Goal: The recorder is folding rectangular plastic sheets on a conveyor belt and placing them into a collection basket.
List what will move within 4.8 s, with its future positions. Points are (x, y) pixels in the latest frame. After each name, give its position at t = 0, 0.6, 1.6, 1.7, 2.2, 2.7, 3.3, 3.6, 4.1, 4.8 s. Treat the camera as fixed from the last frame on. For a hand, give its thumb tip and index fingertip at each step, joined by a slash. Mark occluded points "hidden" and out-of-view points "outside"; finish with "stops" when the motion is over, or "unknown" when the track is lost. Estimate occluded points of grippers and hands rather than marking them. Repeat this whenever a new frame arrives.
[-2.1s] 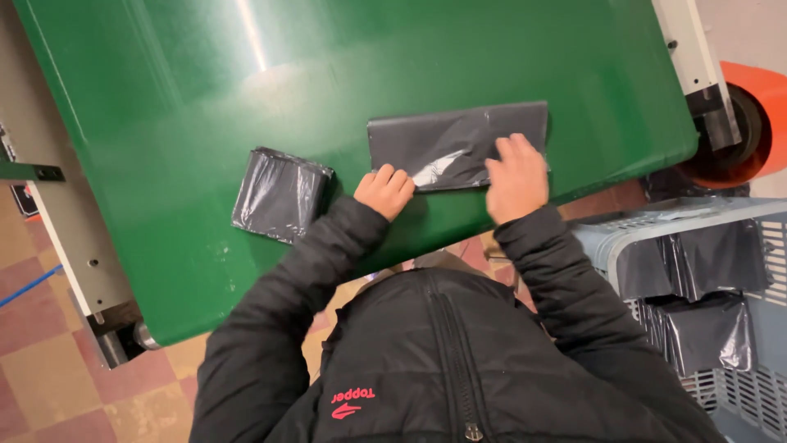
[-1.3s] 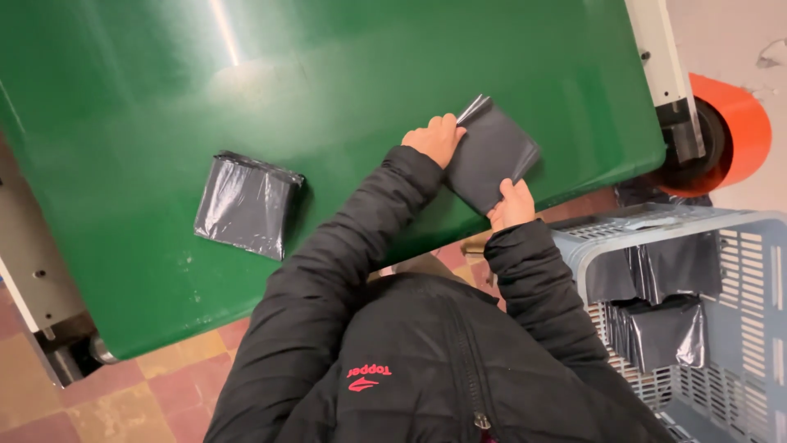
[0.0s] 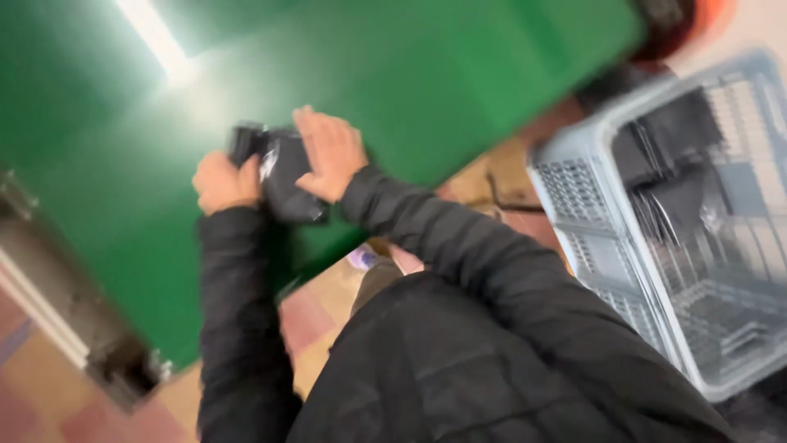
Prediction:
black plastic sheet: (288, 175) (637, 188) (675, 214) hidden hidden hidden hidden hidden hidden hidden
folded black plastic sheet: (261, 158) outside hidden hidden hidden hidden hidden hidden hidden hidden
black plastic sheet: hidden hidden (187, 62) (187, 62) (187, 62) (222, 215) (211, 166) (238, 146) (274, 142) (257, 152)
left hand: (256, 158)/(230, 168) (594, 191)/(609, 162) (458, 204)/(450, 215) (446, 212)/(441, 226) (351, 272)/(309, 240) (298, 254)/(269, 231) (285, 272)/(284, 264) (222, 183)/(221, 175) (199, 121)/(185, 123) (170, 172)/(218, 152)
right hand: (300, 179)/(299, 109) (670, 196)/(686, 186) (696, 193)/(684, 195) (639, 191)/(635, 176) (399, 244)/(372, 202) (367, 221)/(344, 190) (384, 215)/(366, 213) (379, 135)/(372, 121) (299, 72)/(287, 34) (315, 120)/(301, 113)

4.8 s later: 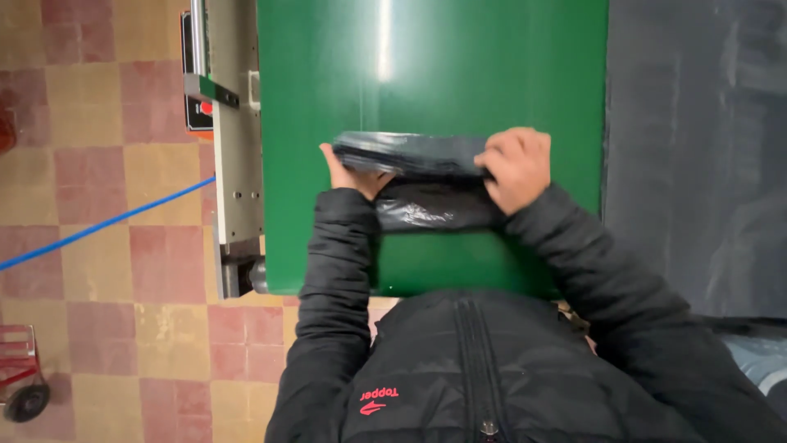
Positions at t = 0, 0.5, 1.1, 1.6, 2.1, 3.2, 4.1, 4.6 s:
black plastic sheet: (424, 178) (427, 199) (419, 189) (446, 185) (413, 225) (404, 190) stops
black plastic sheet: (698, 160) (698, 160) (698, 160) (698, 160) (698, 160) (653, 84) (695, 87) (702, 141)
left hand: (321, 147)/(364, 144) (416, 176)/(396, 141) (358, 244)/(352, 241) (407, 184)/(389, 186) (436, 234)/(413, 215) (589, 14)/(573, 15) (630, 58)/(662, 63) (633, 143)/(599, 101)
right hand: (488, 171)/(482, 162) (426, 213)/(440, 164) (402, 264)/(388, 224) (467, 214)/(464, 215) (580, 306)/(573, 297) (737, 60)/(763, 62) outside (768, 185)/(764, 176)

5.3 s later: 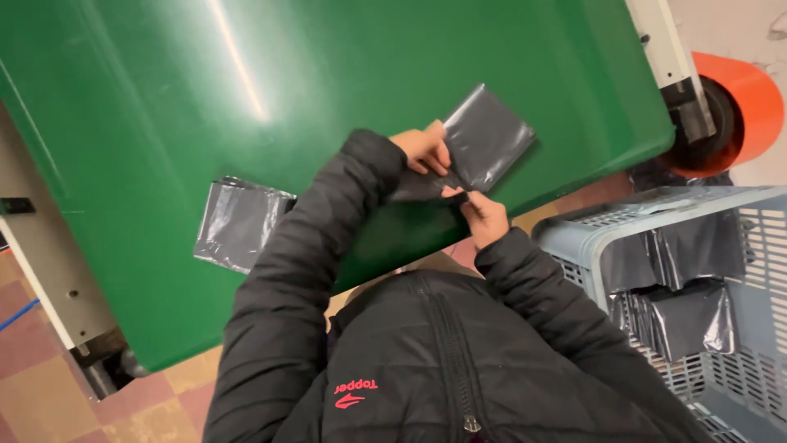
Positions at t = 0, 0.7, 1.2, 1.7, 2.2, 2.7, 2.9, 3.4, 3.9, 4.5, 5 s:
black plastic sheet: (240, 225) (240, 225) (264, 195) (269, 212) (335, 274) hidden hidden hidden hidden hidden hidden
black plastic sheet: (470, 150) (462, 161) (229, 216) (228, 227) (353, 298) (561, 367) (529, 345) hidden hidden hidden hidden
black plastic sheet: hidden hidden hidden hidden hidden hidden hidden (123, 222) (239, 262) (216, 281) (254, 226)
left hand: (442, 127)/(444, 162) (444, 138)/(431, 135) (205, 201)/(192, 197) (228, 209)/(205, 197) (339, 287)/(345, 271) (433, 324)/(432, 306) (421, 323)/(421, 308) (372, 342)/(358, 315) (292, 348)/(274, 315) (226, 384)/(229, 370) (189, 206)/(185, 205)
right hand: (461, 205)/(451, 194) (483, 183)/(492, 186) (269, 223)/(273, 200) (247, 236)/(263, 197) (366, 295)/(367, 261) (578, 379)/(592, 367) (546, 357)/(552, 354) (580, 350)/(587, 338) (343, 344)/(316, 313) (371, 336)/(365, 327) (281, 152)/(284, 147)

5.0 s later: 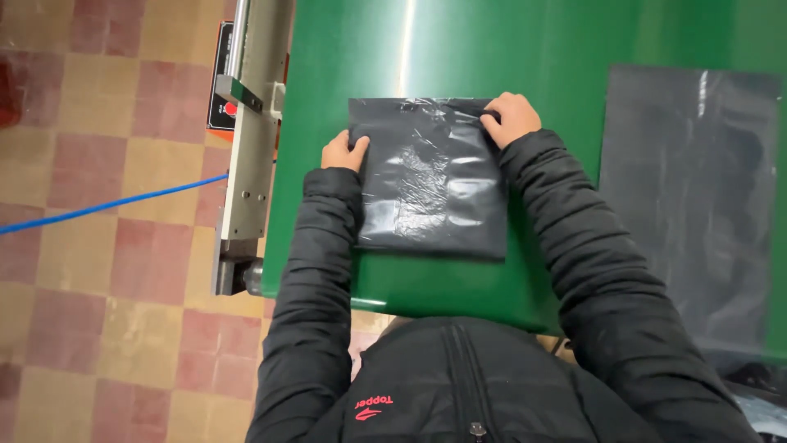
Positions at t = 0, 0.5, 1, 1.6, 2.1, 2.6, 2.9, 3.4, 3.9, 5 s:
black plastic sheet: (428, 178) (431, 171) (424, 177) (438, 205) (409, 207) (411, 228) (414, 229) (368, 242) (420, 246) (420, 246)
black plastic sheet: (689, 207) (689, 207) (689, 207) (689, 207) (689, 207) (689, 207) (689, 207) (689, 207) (686, 230) (616, 213)
left hand: (368, 138)/(359, 136) (377, 128)/(355, 122) (341, 126)/(392, 129) (391, 172)/(385, 145) (367, 253)/(355, 197) (377, 239)/(380, 250) (368, 216)/(358, 216) (339, 240)/(319, 236) (629, 336)/(655, 332) (580, 144)/(563, 138)
right hand: (484, 116)/(487, 111) (474, 119)/(488, 93) (478, 161)/(477, 156) (443, 246)/(450, 218) (444, 214)/(476, 172) (404, 289)/(393, 270) (433, 255)/(424, 244) (473, 345)/(452, 341) (616, 364)/(626, 338) (704, 166)/(733, 137)

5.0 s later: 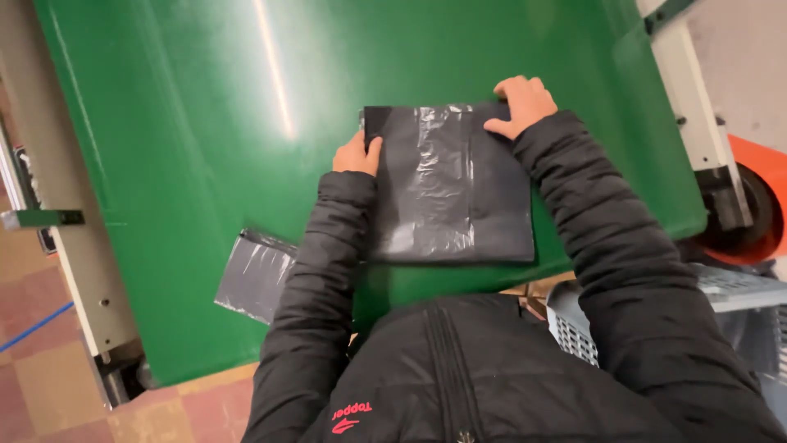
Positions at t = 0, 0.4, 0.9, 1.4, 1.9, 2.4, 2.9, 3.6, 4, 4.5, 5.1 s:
black plastic sheet: (256, 276) (256, 276) (256, 276) (256, 276) (256, 276) (256, 276) (272, 226) (336, 275) hidden hidden hidden
black plastic sheet: (448, 185) (445, 174) (465, 192) (479, 202) (519, 206) (516, 227) (273, 240) (347, 294) (621, 383) (545, 350) (573, 350)
left hand: (379, 133)/(368, 131) (414, 163)/(422, 155) (369, 177)/(380, 163) (425, 245)/(421, 243) (476, 190)/(469, 185) (487, 231)/(474, 218) (239, 234)/(220, 232) (327, 284)/(328, 265) (489, 355)/(511, 352) (461, 338)/(469, 319) (403, 327)/(403, 315)
right hand: (488, 124)/(499, 93) (479, 108)/(481, 100) (509, 221)/(508, 220) (476, 257)/(467, 234) (529, 236)/(526, 230) (516, 253)/(527, 246) (298, 249)/(303, 225) (346, 304)/(365, 240) (647, 405)/(648, 397) (542, 395)/(547, 380) (538, 353)/(566, 323)

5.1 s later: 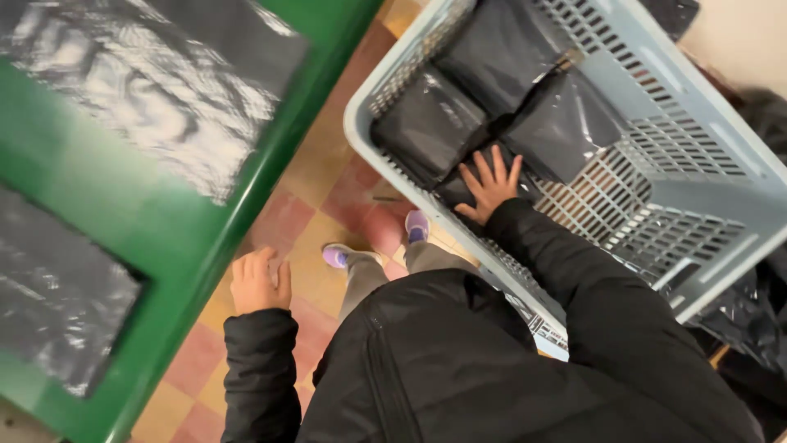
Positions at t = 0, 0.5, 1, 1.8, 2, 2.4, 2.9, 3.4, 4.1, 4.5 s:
black plastic sheet: (61, 289) (61, 289) (83, 285) (78, 258) (115, 233) (89, 237) (76, 257) (41, 287) (146, 251) (150, 272)
left hand: (287, 264)/(277, 254) (232, 309)/(190, 304) (209, 335)/(183, 327) (53, 272)/(61, 265) (72, 242)/(78, 248) (45, 247)/(38, 251) (74, 272)/(108, 232) (108, 317)/(57, 310) (130, 262)/(141, 257) (126, 279)/(128, 286)
right hand: (456, 210)/(462, 167) (520, 163)/(523, 146) (253, 287)/(205, 288) (74, 179)/(76, 175) (75, 158)/(76, 152) (101, 163)/(88, 144) (80, 213)/(65, 218) (145, 244)/(127, 250) (204, 237)/(197, 231) (268, 248)/(267, 255)

